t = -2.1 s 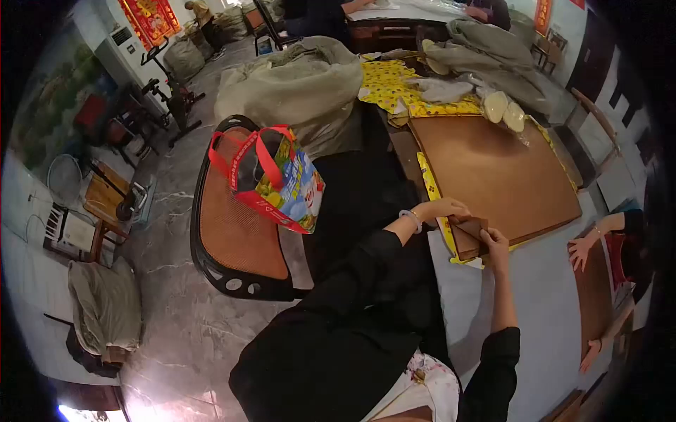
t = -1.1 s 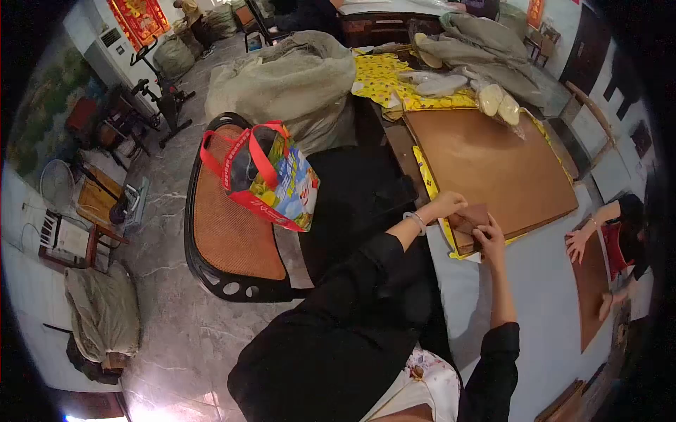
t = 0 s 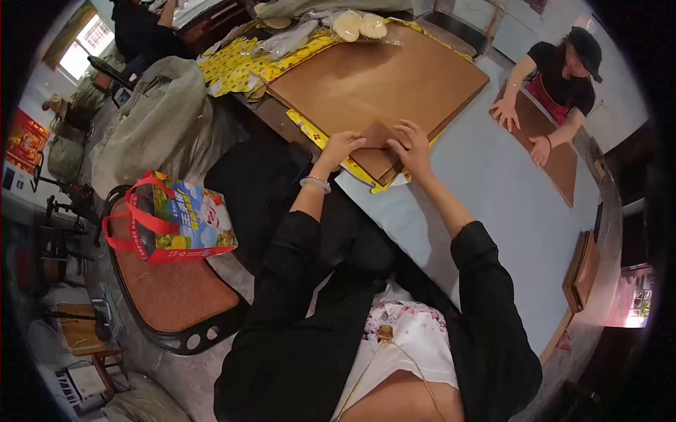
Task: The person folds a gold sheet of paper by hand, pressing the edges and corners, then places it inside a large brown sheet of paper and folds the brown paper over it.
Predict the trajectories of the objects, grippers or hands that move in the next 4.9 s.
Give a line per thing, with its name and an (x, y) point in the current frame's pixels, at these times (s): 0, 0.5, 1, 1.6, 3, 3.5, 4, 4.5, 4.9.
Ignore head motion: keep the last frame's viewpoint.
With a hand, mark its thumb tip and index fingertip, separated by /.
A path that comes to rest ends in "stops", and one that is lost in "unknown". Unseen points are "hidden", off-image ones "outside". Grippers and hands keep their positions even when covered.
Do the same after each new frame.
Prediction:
right hand: (392, 138)/(397, 129) (394, 169)/(384, 161) (393, 171)/(385, 163) (390, 160)/(389, 156) (384, 138)/(389, 136) (383, 134)/(390, 129) stops

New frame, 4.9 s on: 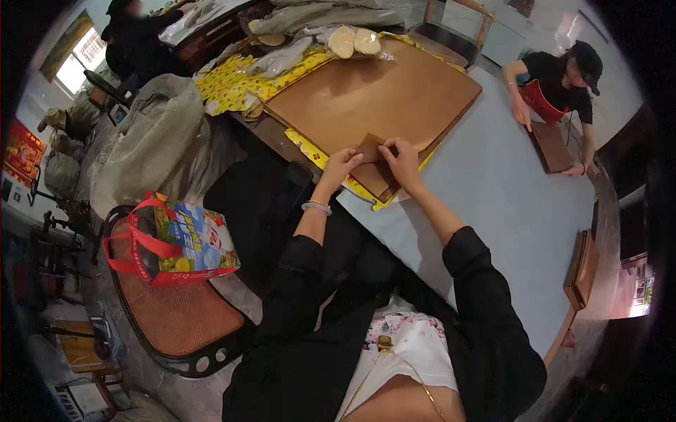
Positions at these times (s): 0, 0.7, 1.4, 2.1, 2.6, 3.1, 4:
large gold and brown paper sheet: (374, 95) (373, 95) (380, 94) (380, 94) (379, 95) (380, 94) (417, 97)
left hand: (361, 156)/(362, 156) (363, 155)/(361, 155) (361, 156)/(359, 154) (361, 159)/(357, 157) (360, 159)/(358, 159) (367, 160)/(364, 153) (386, 142)/(397, 134)
right hand: (381, 147)/(386, 148) (380, 149)/(385, 147) (382, 150)/(387, 148) (381, 151)/(385, 142) (380, 152)/(383, 149) (382, 155)/(385, 152) (419, 170)/(423, 153)

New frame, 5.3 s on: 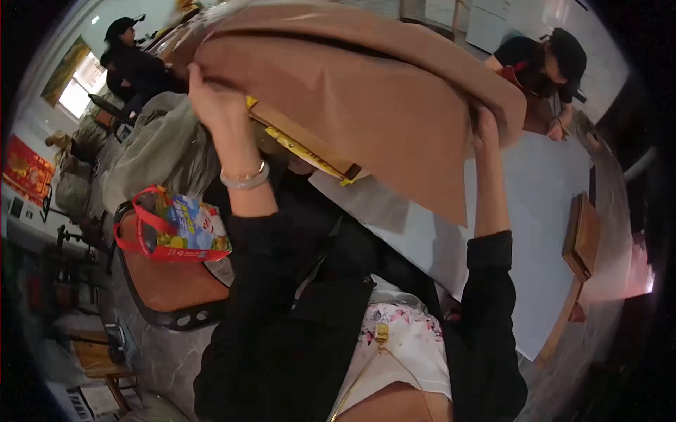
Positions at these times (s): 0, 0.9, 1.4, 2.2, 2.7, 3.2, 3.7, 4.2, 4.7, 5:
large gold and brown paper sheet: (354, 95) (473, 215) (474, 217) (458, 207) (466, 218) (465, 220) (465, 216) (466, 215) (454, 228) (459, 232)
left hand: (190, 63)/(203, 47) (353, 238)/(365, 238) (354, 245)/(360, 251) (347, 241)/(358, 242) (345, 244)/(357, 246) (336, 246)/(348, 249) stops
right hand: (474, 97)/(464, 92) (528, 268)/(534, 261) (528, 246)/(544, 226) (506, 218)/(513, 191) (521, 272)/(523, 269) (522, 272)/(535, 261) (517, 264)/(524, 244) (516, 276)/(522, 267) (511, 331)/(520, 319) (490, 337)/(498, 320)

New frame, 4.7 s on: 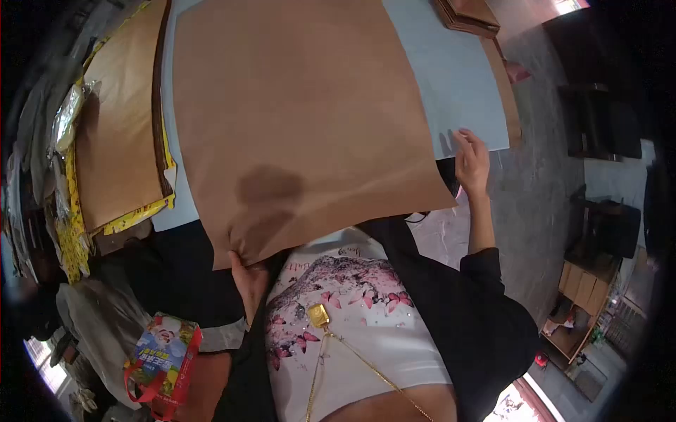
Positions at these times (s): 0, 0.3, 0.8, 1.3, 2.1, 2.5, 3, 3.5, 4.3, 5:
large gold and brown paper sheet: (301, 105) (301, 114) (288, 123) (265, 129) (292, 103) (299, 100) (294, 78) (299, 75) (308, 67) (308, 65)
left hand: (226, 249)/(237, 239) (224, 250)/(236, 238) (221, 257)/(230, 244) (223, 270)/(190, 247) (211, 228)/(219, 214) (186, 211)/(189, 204) (173, 138)/(187, 145) (203, 155)/(203, 160) (201, 153)/(198, 157) (194, 163)/(192, 154)
right hand: (459, 148)/(458, 131) (442, 170)/(434, 151) (430, 160)/(422, 150) (436, 156)/(428, 143) (440, 160)/(436, 154) (466, 145)/(459, 140) (401, 30)/(405, 36) (395, 29)/(407, 36) (425, 76)/(424, 90) (426, 78)/(427, 85)

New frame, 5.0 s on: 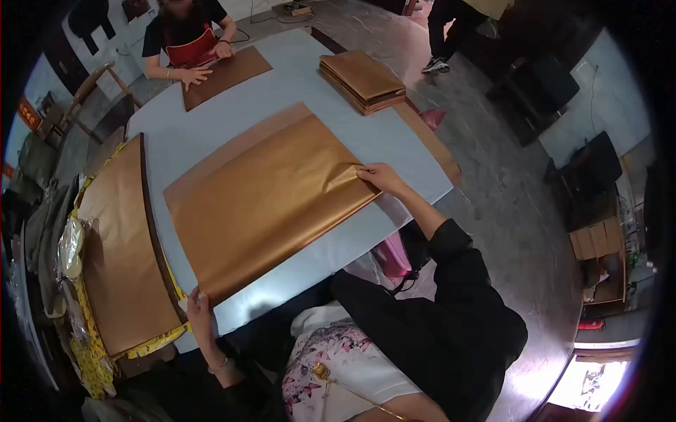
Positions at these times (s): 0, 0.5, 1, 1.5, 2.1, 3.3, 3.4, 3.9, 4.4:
large gold and brown paper sheet: (266, 198) (262, 207) (258, 206) (264, 198) (265, 200) (261, 203) (261, 205) (259, 209) (259, 211)

